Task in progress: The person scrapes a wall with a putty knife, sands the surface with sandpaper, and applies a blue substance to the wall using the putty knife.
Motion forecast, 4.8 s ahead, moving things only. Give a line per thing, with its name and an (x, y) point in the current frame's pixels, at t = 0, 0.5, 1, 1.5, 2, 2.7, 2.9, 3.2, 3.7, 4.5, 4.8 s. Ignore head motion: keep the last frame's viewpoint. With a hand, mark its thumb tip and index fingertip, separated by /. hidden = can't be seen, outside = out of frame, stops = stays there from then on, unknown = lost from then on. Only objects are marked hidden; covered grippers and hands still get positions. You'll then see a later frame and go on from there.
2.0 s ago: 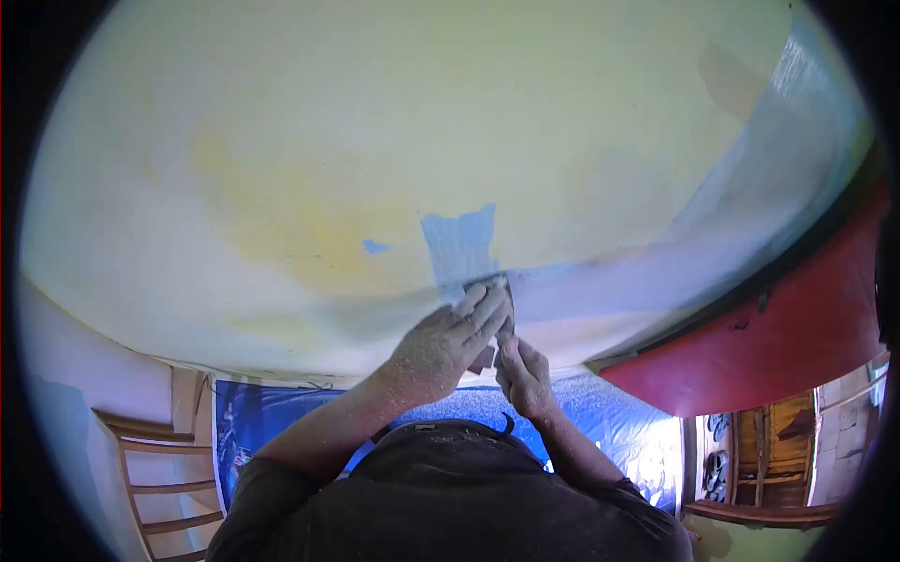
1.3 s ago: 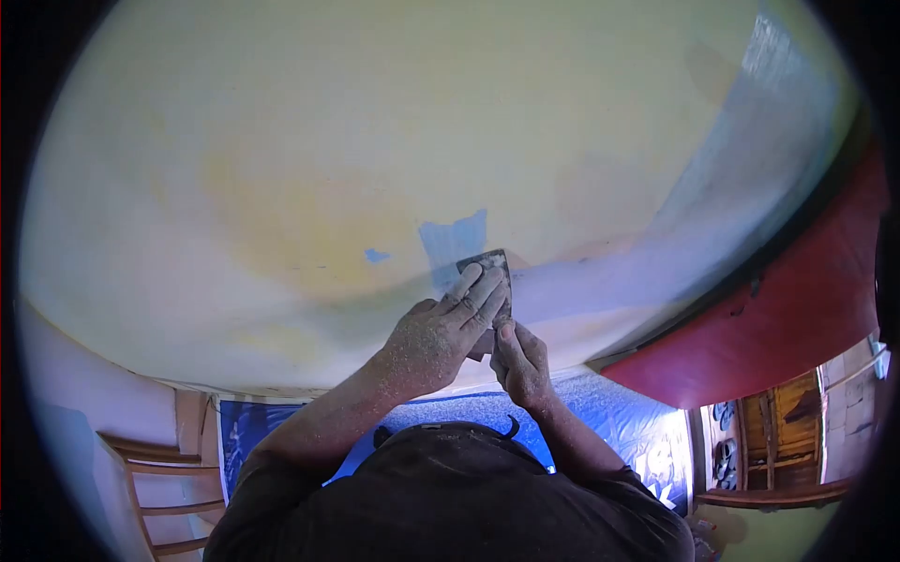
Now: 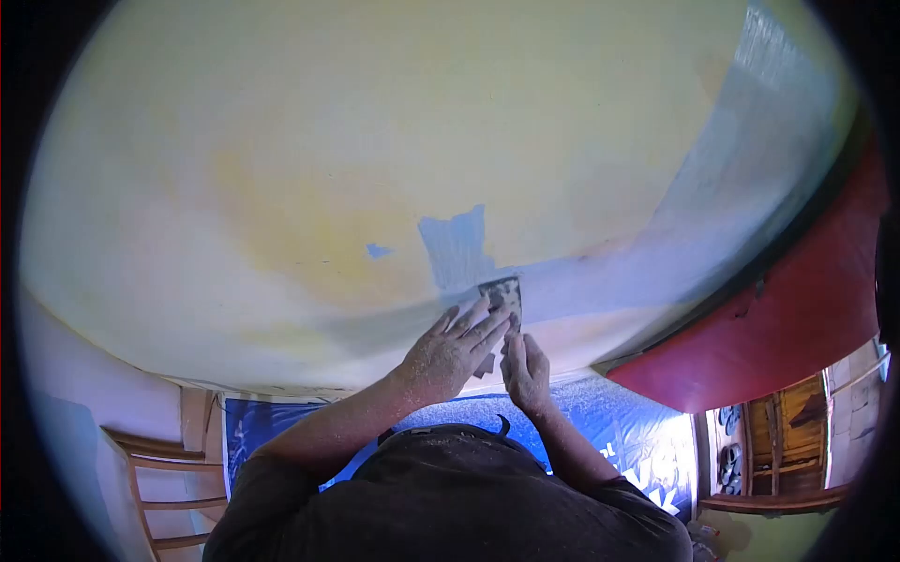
metal putty knife: (510, 320) (512, 315) (512, 303) (506, 298) (507, 272) (509, 312) (497, 312) (463, 309) (448, 311) (419, 290) (428, 287)
rolled sandpaper: (484, 365) (489, 363) (487, 356) (488, 353) (483, 333) (475, 364) (431, 348) (387, 341) (429, 338) (686, 241) (644, 208)
left hand: (478, 362)/(502, 321) (487, 359)/(507, 317) (483, 352)/(505, 308) (478, 349)/(499, 302) (476, 327)/(496, 274) (477, 358)/(492, 314) (454, 352)/(447, 327) (406, 342)/(417, 316) (451, 351)/(446, 314) (410, 309)/(396, 299) (418, 300)/(402, 305)
right hand: (516, 338)/(503, 348) (513, 336)/(497, 348) (508, 327)/(503, 339) (506, 321)/(502, 334) (506, 298)/(498, 322) (514, 339)/(535, 302) (496, 330)/(487, 330) (454, 324)/(450, 339) (461, 317)/(431, 330) (655, 216)/(705, 202) (621, 194)/(664, 179)

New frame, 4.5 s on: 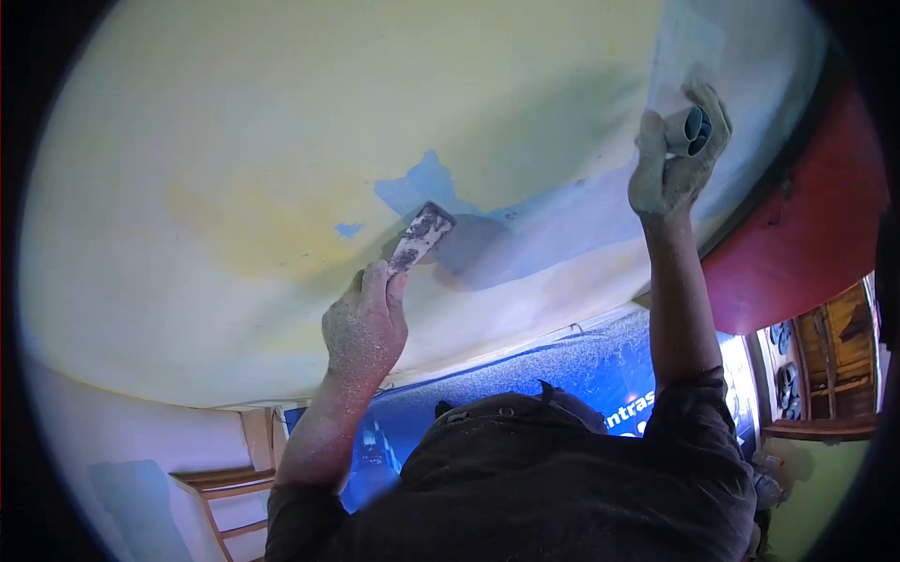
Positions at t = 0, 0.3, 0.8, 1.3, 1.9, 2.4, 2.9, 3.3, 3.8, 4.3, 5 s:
metal putty knife: (404, 257) (411, 252) (413, 255) (457, 218) (406, 246) (440, 206) (416, 209) (428, 210) (417, 255) (461, 243) (448, 244)
rolled sandpaper: (685, 132) (623, 104) (651, 90) (649, 98) (648, 100) (649, 99) (649, 101) (646, 104) (649, 107) stops
left hand: (399, 279)/(383, 272) (402, 267)/(388, 277) (413, 272)/(399, 289) (450, 235)/(432, 255) (405, 257)/(388, 282) (439, 220)/(414, 245) (411, 226)/(390, 255) (424, 223)/(402, 251) (414, 268)/(399, 292) (469, 255)/(450, 276) (449, 252)/(432, 276)
right hand: (640, 111)/(694, 80) (593, 95)/(635, 63) (628, 81)/(666, 51) (630, 88)/(664, 59) (635, 88)/(666, 57) (634, 91)/(666, 59) (636, 91)/(663, 60) (633, 93)/(661, 62) (635, 95)/(664, 65) stops

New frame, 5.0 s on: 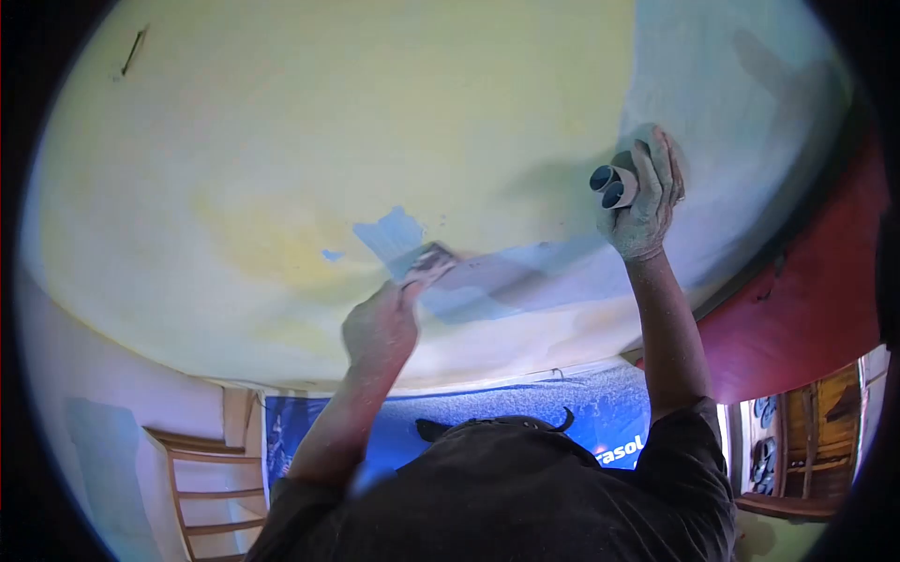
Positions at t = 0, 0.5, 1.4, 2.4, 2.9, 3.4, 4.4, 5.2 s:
metal putty knife: (419, 277) (382, 291) (444, 328) (472, 327) (465, 303) (463, 298) (454, 277) (454, 288)
rolled sandpaper: (613, 185) (590, 246) (461, 369) (408, 331) (448, 345) (436, 334) (427, 321) (424, 330)
left hand: (418, 284)/(402, 301) (380, 301)/(365, 319) (430, 337)/(445, 338) (425, 326)/(418, 301) (438, 337)/(461, 294) (431, 327)/(456, 284) (428, 317)/(447, 267) (417, 326)/(447, 276)
right hand: (607, 171)/(637, 141) (569, 244)/(599, 210) (464, 367)/(464, 349) (483, 351)/(492, 313) (477, 339)/(478, 304) (470, 334)/(479, 299) (468, 318)/(469, 282) (463, 326)/(467, 291)

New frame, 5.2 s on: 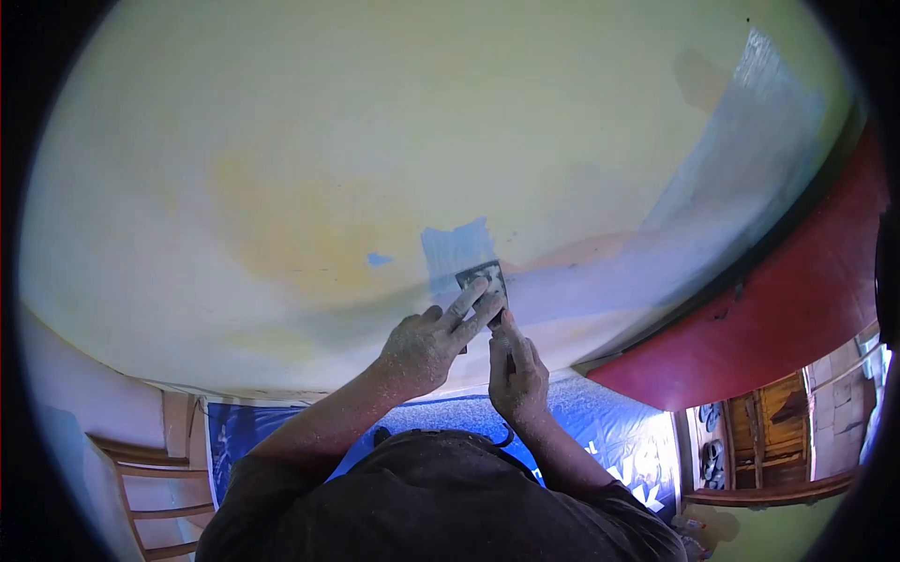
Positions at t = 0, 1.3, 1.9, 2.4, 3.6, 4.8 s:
metal putty knife: (494, 306) (502, 317) (505, 305) (509, 311) (501, 277) (520, 313)
rolled sandpaper: (463, 348) (467, 357) (474, 348) (474, 354) (477, 334) (489, 355)
left hand: (448, 344)/(494, 296) (459, 355)/(500, 315) (465, 346)/(503, 298) (461, 350)/(502, 304) (467, 336)/(493, 277) (477, 354)/(511, 308)
right hand: (498, 343)/(506, 310) (504, 354)/(513, 326) (507, 345)/(517, 315) (513, 345)/(522, 312) (516, 325)/(522, 288) (522, 349)/(534, 317)

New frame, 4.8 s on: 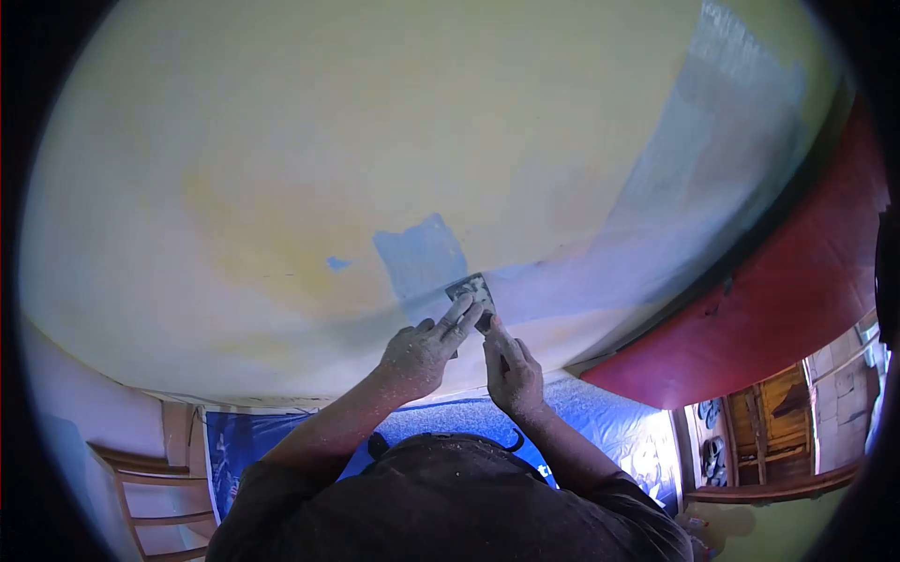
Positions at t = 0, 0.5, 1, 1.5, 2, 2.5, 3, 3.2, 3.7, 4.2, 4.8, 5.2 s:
metal putty knife: (482, 312) (481, 316) (475, 301) (478, 306) (492, 325) (480, 330) (494, 319) (502, 314) (501, 311) (494, 307) (491, 307) (480, 298)
rolled sandpaper: (453, 354) (453, 359) (453, 348) (455, 353) (441, 349) (424, 342) (463, 355) (476, 358) (486, 358) (484, 347) (480, 347) (468, 338)
left hand: (442, 354)/(472, 307) (444, 360)/(472, 310) (447, 348)/(467, 294) (446, 356)/(463, 297) (431, 355)/(448, 297) (417, 360)/(422, 300) (460, 350)/(469, 303) (471, 352)/(480, 303) (480, 354)/(488, 302) (480, 346)/(481, 297) (474, 344)/(474, 295) (462, 340)/(461, 281)
right hand: (487, 348)/(497, 316) (485, 350)/(493, 318) (483, 339)/(489, 305) (488, 345)/(492, 311) (503, 358)/(511, 320) (489, 365)/(502, 333) (513, 354)/(512, 319) (524, 346)/(518, 310) (524, 344)/(515, 307) (523, 337)/(511, 302) (512, 339)/(505, 303) (504, 334)/(499, 296)

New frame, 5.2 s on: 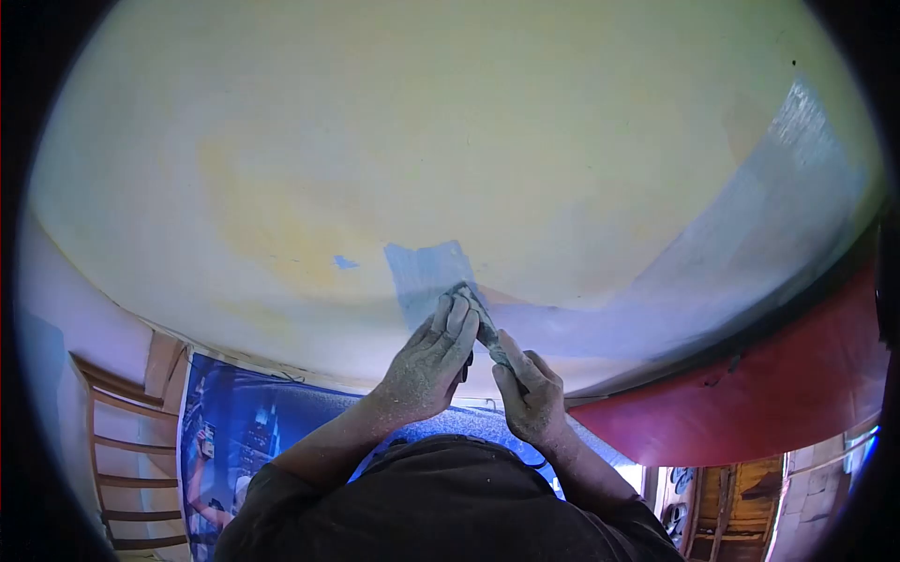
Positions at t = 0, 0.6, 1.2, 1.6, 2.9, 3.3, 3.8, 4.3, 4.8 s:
metal putty knife: (487, 332) (482, 329) (481, 325) (474, 315) (507, 343) (506, 345) (507, 347) (501, 339) (492, 337)
rolled sandpaper: (464, 368) (454, 362) (447, 362) (449, 351) (483, 380) (480, 380) (479, 381) (473, 374) (464, 372)
left hand: (458, 366)/(471, 311) (447, 357)/(468, 302) (441, 351)/(467, 298) (439, 342)/(464, 284) (475, 373)/(496, 325) (471, 373)/(495, 329) (471, 378)/(498, 333) (469, 367)/(492, 320) (460, 367)/(482, 316)
right hand: (501, 373)/(506, 335) (490, 370)/(495, 328) (488, 364)/(492, 324) (485, 361)/(490, 315) (518, 377)/(520, 345) (518, 381)/(519, 349) (515, 377)/(519, 348) (511, 374)/(513, 340) (506, 370)/(508, 336)

